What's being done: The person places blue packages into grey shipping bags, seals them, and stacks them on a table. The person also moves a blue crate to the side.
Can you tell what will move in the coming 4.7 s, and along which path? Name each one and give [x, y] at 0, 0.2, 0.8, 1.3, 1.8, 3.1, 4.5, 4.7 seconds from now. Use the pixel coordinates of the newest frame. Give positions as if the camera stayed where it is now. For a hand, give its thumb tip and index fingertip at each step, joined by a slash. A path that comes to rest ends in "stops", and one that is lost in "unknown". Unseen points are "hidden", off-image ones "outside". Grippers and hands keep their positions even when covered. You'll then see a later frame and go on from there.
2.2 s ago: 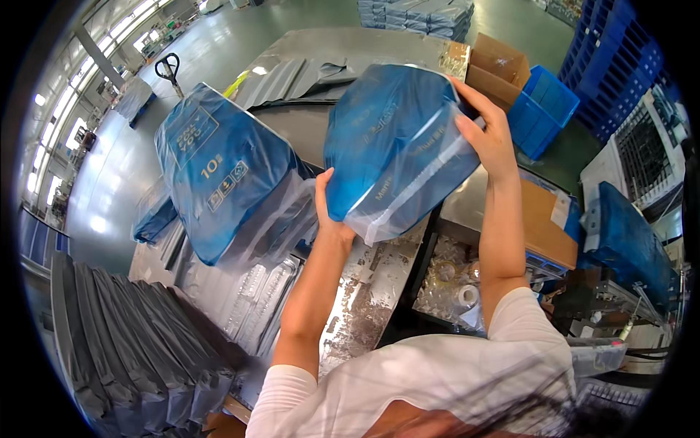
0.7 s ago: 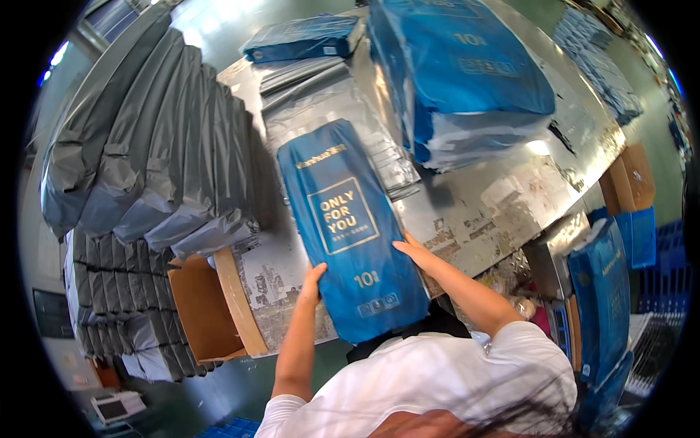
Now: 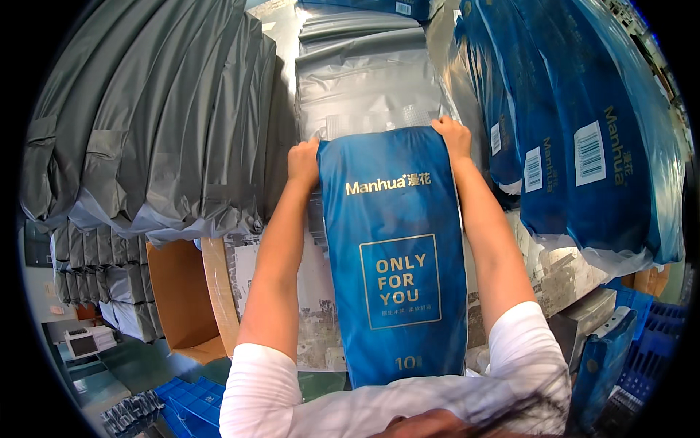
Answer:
grey shipping bag: [370, 93] [369, 96] [387, 176] [387, 184] [389, 235] [393, 231] [90, 110] hidden
left hand: [319, 149]/[319, 145] [316, 162]/[314, 160] [337, 279]/[332, 279] [335, 306]/[329, 310] [340, 324]/[345, 328] [318, 320]/[322, 316] unknown
right hand: [439, 129]/[436, 128] [447, 136]/[448, 139] [454, 262]/[457, 259] [468, 291]/[469, 291] [339, 326]/[342, 321] [472, 306]/[476, 304] unknown

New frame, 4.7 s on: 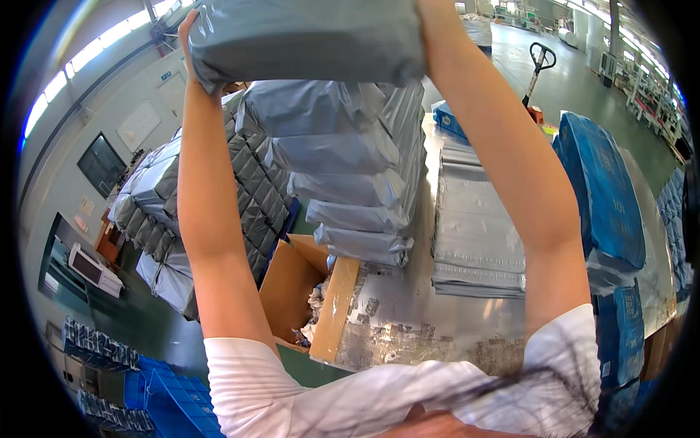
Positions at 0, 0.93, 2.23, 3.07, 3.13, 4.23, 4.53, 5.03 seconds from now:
blue Manhua package: [620, 332] [620, 332] hidden [553, 248] [533, 246] [522, 287] [505, 294] [505, 294]
blue Manhua package: [618, 403] [618, 403] [618, 403] [618, 403] [618, 403] [633, 346] [630, 286] [601, 329]
grey shipping bag: [306, 35] [334, 25] stops
right hand: outside [544, 363]/[543, 361] unknown

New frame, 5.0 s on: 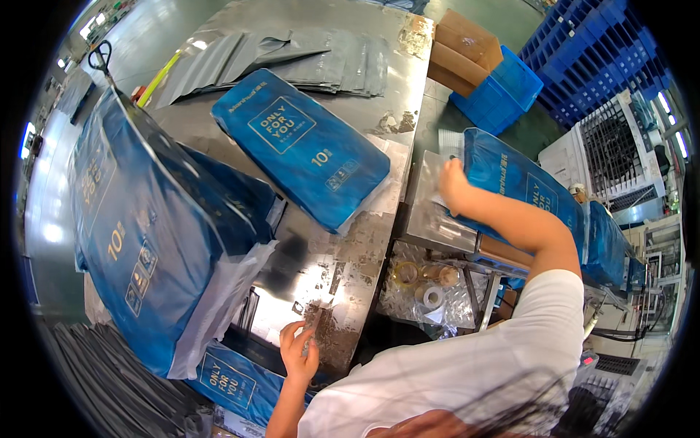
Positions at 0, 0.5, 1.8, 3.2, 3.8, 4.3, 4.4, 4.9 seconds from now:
blue Manhua package: [235, 383] [235, 383] [244, 370] [260, 371] [260, 371] hidden hidden hidden
blue Manhua package: [523, 199] [505, 179] [303, 182] stops
grey shipping bag: [178, 354] [178, 354] [178, 354] [147, 356] [149, 337] [223, 360] [217, 372] [204, 391]
left hand: [310, 342]/[310, 333] [296, 361]/[296, 356] [275, 408]/[269, 397] [179, 352]/[178, 349] [205, 358]/[205, 354] [326, 421]/[325, 418] [309, 415]/[310, 413] [293, 406]/[298, 409]
right hand: [452, 201]/[451, 187] [449, 132]/[452, 132] [294, 351]/[285, 338] [193, 284]/[189, 284] [226, 285]/[231, 280] [370, 341]/[371, 338] [347, 336]/[347, 332] [332, 366]/[334, 360]

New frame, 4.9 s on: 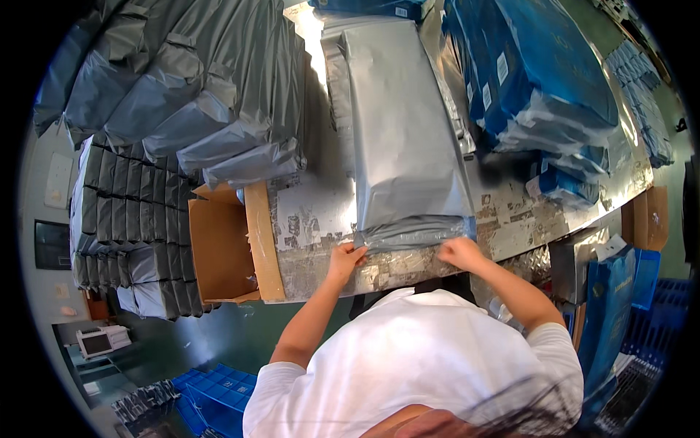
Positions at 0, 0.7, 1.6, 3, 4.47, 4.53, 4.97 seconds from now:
grey shipping bag: [402, 137] [415, 139] [418, 146] hidden hidden hidden hidden
stack of filled grey shipping bags: [186, 88] [186, 88] [186, 88] [186, 88] [218, 52] [217, 50] [237, 23]
left hand: [365, 248]/[364, 254] [370, 248]/[374, 253] [335, 226]/[337, 228] unknown
right hand: [442, 259]/[449, 257] [381, 239]/[383, 236] [479, 209]/[482, 219] outside [270, 130]/[295, 105] [271, 113]/[294, 92] [319, 158]/[316, 141]

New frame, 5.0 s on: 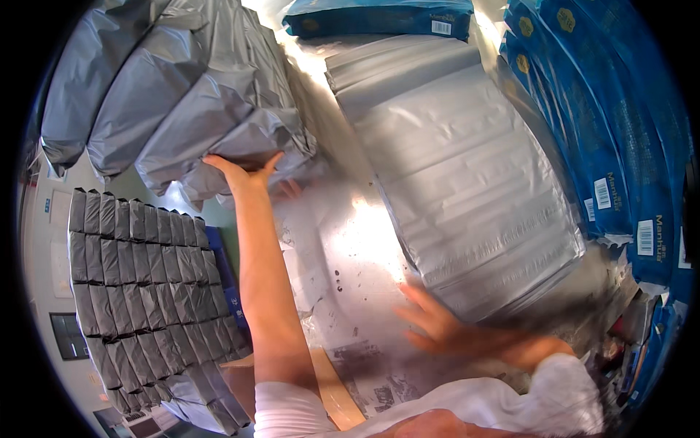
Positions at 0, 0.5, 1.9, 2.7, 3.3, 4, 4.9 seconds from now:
blue Manhua package: [657, 325] [657, 325] [651, 287] hidden hidden hidden hidden
left hand: [201, 158]/[232, 155] [281, 183]/[271, 178] [658, 261]/[653, 254] unknown
right hand: [409, 334]/[397, 311] [443, 354]/[438, 345] [677, 298]/[674, 287] unknown

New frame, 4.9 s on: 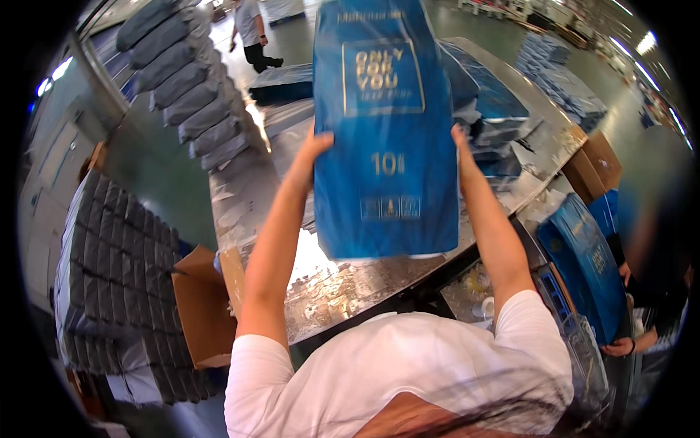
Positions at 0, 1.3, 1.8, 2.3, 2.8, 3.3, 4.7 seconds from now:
blue Manhua package: [383, 126] [349, 234] [349, 234] hidden hidden hidden hidden
grey shipping bag: hidden [308, 144] [314, 148] [348, 214] [339, 188] [343, 193] [338, 201]
left hand: [328, 135]/[331, 119] [290, 190]/[290, 189] [292, 204]/[291, 207] [335, 307]/[333, 310] [329, 291]/[329, 302] [334, 296]/[340, 300] [318, 268]/[314, 268]
right hand: [455, 127]/[436, 119] [358, 160]/[359, 159] [361, 170]/[362, 171] [433, 285]/[433, 286] [425, 259]/[433, 258] [356, 276]/[357, 277] [401, 237]/[402, 236]

